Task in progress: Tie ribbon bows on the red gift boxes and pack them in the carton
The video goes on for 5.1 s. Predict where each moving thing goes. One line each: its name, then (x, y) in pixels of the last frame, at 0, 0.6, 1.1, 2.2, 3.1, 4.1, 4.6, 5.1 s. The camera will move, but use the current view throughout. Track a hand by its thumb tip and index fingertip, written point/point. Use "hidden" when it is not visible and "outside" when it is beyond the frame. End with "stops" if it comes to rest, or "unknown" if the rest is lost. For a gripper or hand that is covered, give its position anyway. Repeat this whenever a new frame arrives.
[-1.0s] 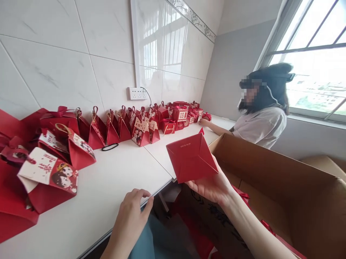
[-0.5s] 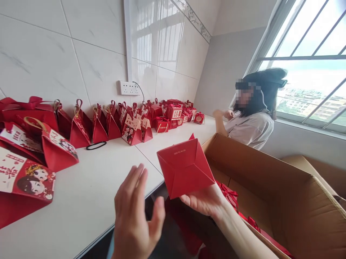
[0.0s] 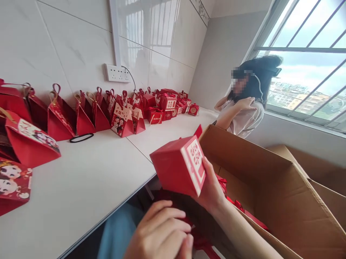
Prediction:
red square gift box with ribbon: (180, 165) (186, 179) (189, 180) (237, 204) hidden hidden hidden hidden
right hand: (199, 159)/(184, 160) (185, 201)/(201, 168) (192, 199)/(205, 168) (237, 182)/(233, 186) (185, 161)/(181, 167) unknown

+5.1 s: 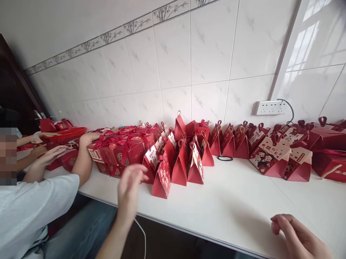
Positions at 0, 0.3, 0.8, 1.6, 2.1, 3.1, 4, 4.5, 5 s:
red square gift box with ribbon: (129, 150) (128, 150) (122, 142) (252, 219) (254, 219) (271, 232) (269, 232) stops
left hand: (142, 172)/(144, 170) (133, 152)/(117, 148) (141, 156)/(102, 148) (223, 205)/(214, 189) (232, 198)/(228, 212) (245, 200)/(241, 207) (241, 205)/(238, 213) (256, 198)/(243, 206) (246, 198)/(241, 210)
right hand: (269, 214)/(271, 230) (254, 218)/(257, 229) (253, 219)/(257, 231) (312, 221)/(282, 210) (299, 238)/(300, 236) (329, 231)/(327, 250) (333, 252)/outside (308, 209)/(307, 228) (318, 228)/(323, 255)

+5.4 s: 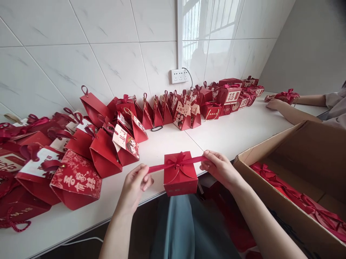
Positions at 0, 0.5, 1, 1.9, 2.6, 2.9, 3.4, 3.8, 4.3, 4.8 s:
red square gift box with ribbon: (180, 174) (174, 176) (177, 177) (179, 177) (183, 175) (183, 173) (182, 172) (183, 172) (188, 171) (180, 163)
left hand: (147, 165)/(141, 178) (133, 162)/(131, 159) (168, 166)/(173, 165) (176, 164)/(175, 165) (175, 160)/(175, 161) (175, 156)/(174, 158) (158, 148)/(156, 157) (136, 139)/(132, 154) (133, 94)/(141, 100) (167, 99)/(172, 91)
right hand: (205, 150)/(209, 160) (206, 141)/(206, 142) (177, 161)/(178, 166) (178, 161)/(179, 165) (185, 155)/(188, 158) (210, 127)/(208, 133) (220, 114)/(216, 124) (219, 108)/(211, 120) (219, 103)/(215, 115) (205, 108)/(204, 120)

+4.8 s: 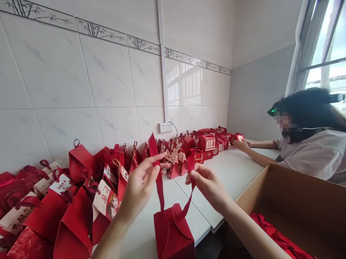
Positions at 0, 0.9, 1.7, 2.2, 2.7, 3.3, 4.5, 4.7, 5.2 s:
red square gift box with ribbon: (173, 234) (164, 212) (161, 214) (159, 213) (158, 213) (158, 214) (159, 221) (159, 222) (161, 225)
left hand: (160, 164)/(163, 155) (164, 168)/(170, 160) (163, 171)/(168, 167) (165, 174)/(170, 169) (166, 176)/(168, 169) (169, 177)/(170, 183) (161, 165)/(163, 166) (163, 169)/(162, 167) (166, 172)/(165, 171)
right hand: (190, 170)/(190, 178) (173, 164)/(176, 171) (173, 159)/(176, 166) (170, 159)/(172, 165) (162, 167)/(169, 170) (159, 171)/(166, 171) (169, 185)/(159, 192) (169, 187)/(160, 194) (164, 181)/(163, 172)

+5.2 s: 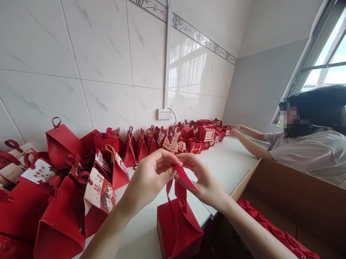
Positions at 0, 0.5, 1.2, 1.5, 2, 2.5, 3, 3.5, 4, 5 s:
left hand: (182, 164)/(179, 164) (179, 162)/(179, 161) (181, 162)/(180, 163) (180, 162)/(179, 163) (181, 163)/(181, 164) (183, 161)/(186, 162) (177, 164)/(176, 162) (134, 199)/(128, 200) (128, 221)/(119, 212) (161, 225)/(155, 237)
right hand: (177, 175)/(175, 164) (181, 170)/(181, 170) (180, 167)/(182, 164) (182, 169)/(182, 166) (191, 160)/(182, 158) (204, 165)/(186, 151) (236, 166)/(207, 151) (265, 192)/(238, 181) (261, 210)/(246, 199) (197, 211)/(202, 218)

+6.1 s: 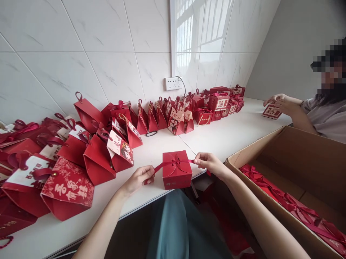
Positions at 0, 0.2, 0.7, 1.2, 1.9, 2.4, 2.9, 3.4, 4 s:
left hand: (156, 169)/(151, 177) (156, 170)/(150, 178) (155, 171)/(150, 178) (155, 171)/(150, 179) (164, 170)/(162, 177) (163, 162)/(161, 172) (165, 164)/(157, 171) (164, 165)/(155, 172) (163, 166)/(159, 176)

